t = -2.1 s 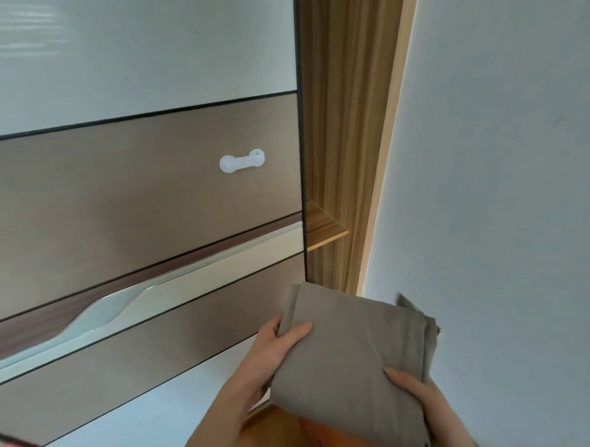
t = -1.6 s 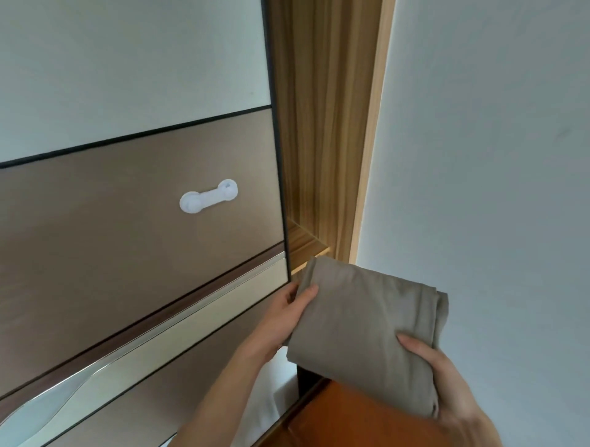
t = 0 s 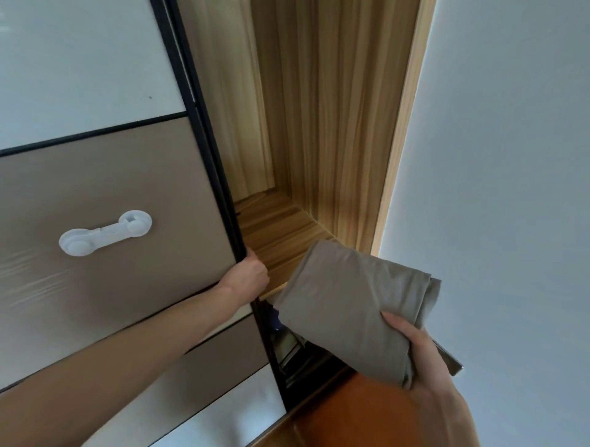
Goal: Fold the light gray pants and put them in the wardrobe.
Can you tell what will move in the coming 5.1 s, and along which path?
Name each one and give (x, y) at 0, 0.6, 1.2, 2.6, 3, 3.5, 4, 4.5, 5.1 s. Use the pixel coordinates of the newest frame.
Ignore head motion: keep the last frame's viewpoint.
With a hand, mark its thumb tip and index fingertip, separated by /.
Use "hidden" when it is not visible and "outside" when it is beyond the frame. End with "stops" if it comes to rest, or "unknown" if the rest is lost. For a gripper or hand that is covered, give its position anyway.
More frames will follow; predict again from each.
light gray pants: (355, 309) (303, 318) (241, 333) (180, 353) (188, 334) (214, 279) (226, 276) (222, 275) (229, 279)
sliding wardrobe door: (115, 267) (25, 292) outside outside stops
left hand: (255, 269)/(246, 273) (204, 325)/(193, 291) (134, 349)/(121, 337) (104, 381)/(112, 374) (140, 313)/(167, 326) (186, 275)/(180, 281) (204, 279)/(179, 274) (207, 280)/(200, 271) (165, 283)/(161, 259)
right hand: (383, 312)/(382, 305) (326, 321)/(330, 307) (257, 335)/(259, 324) (191, 356)/(201, 342) (198, 327)/(212, 327) (239, 256)/(245, 251) (248, 258)/(253, 252) (238, 265)/(242, 248) (207, 272)/(224, 246)

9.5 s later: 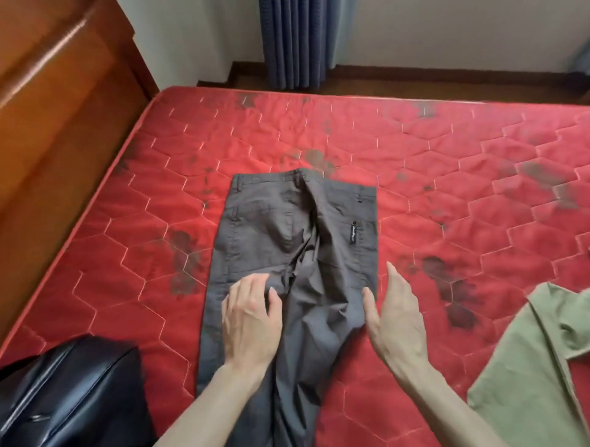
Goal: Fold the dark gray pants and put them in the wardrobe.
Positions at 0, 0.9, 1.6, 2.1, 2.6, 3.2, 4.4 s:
dark gray pants: (297, 309) (309, 347) (341, 427) (344, 411) outside hidden hidden
left hand: (270, 293)/(268, 281) (266, 361)/(260, 361) (264, 346)/(242, 332) (287, 293)/(284, 297) (341, 304)/(331, 330) unknown
right hand: (366, 294)/(389, 268) (384, 339)/(392, 341) (418, 336)/(443, 334) (437, 311)/(435, 318) unknown

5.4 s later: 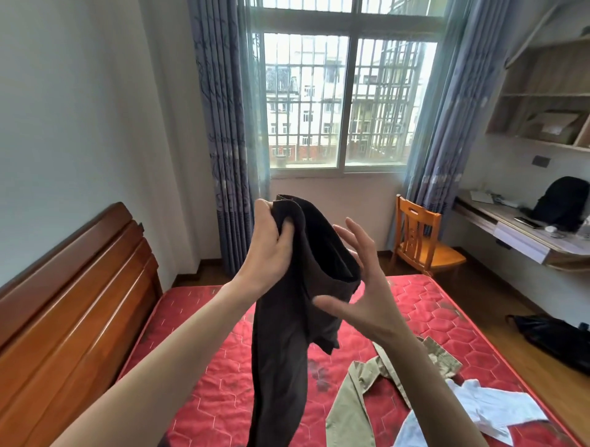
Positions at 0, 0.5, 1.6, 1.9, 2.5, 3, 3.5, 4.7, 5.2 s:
dark gray pants: (290, 323) (295, 338) (285, 304) (278, 244) (285, 262) (294, 397) outside outside outside
left hand: (288, 214)/(282, 217) (260, 229)/(257, 201) (259, 229)/(259, 229) (253, 169)/(251, 168) (261, 250)/(263, 249) outside outside outside outside
right hand: (312, 292)/(344, 224) (325, 234)/(325, 226) (303, 222)/(306, 220) (299, 167)/(301, 172) (306, 250)/(311, 254) outside outside outside outside

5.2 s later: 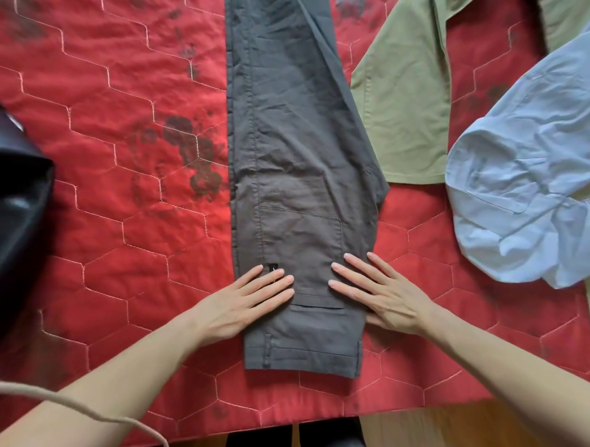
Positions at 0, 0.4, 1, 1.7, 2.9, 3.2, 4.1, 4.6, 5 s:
dark gray pants: (302, 180) (303, 185) (300, 171) (296, 155) (295, 157) (298, 160) (298, 184) (297, 177) (299, 177)
left hand: (254, 305)/(289, 284) (262, 344)/(300, 311) (258, 247)/(252, 248) (281, 244)/(268, 214) (242, 236)/(272, 214) (238, 271)/(271, 217) (250, 220)/(254, 241) (247, 207)/(233, 208) (294, 226)/(290, 188)
right hand: (354, 309)/(334, 275) (369, 306)/(339, 292) (365, 250)/(359, 265) (340, 234)/(345, 209) (375, 233)/(331, 220) (364, 232)/(331, 216) (372, 199)/(370, 212) (372, 204)/(380, 183) (305, 215)/(313, 177)

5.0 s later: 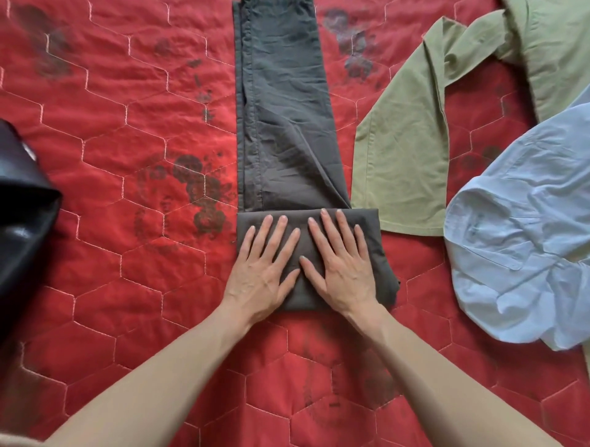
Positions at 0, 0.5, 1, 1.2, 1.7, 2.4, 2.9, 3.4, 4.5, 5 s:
dark gray pants: (302, 221) (302, 220) (301, 216) (302, 226) (292, 209) (289, 208) (280, 206) (284, 208) (284, 207) (277, 195)
left hand: (294, 270)/(293, 231) (237, 253)/(267, 237) (256, 272)/(273, 218) (260, 283)/(274, 229) (238, 242)/(235, 234) (231, 199)/(227, 209) (216, 198)/(216, 202) (244, 211)/(235, 182) (229, 256)/(251, 208) (212, 206)/(237, 217)
right hand: (306, 259)/(316, 222) (403, 261)/(360, 241) (381, 239)/(329, 213) (364, 257)/(328, 224) (344, 243)/(347, 237) (365, 178)/(368, 172) (341, 189)/(349, 187) (342, 199)/(344, 178) (347, 246)/(329, 208) (364, 176)/(331, 185)

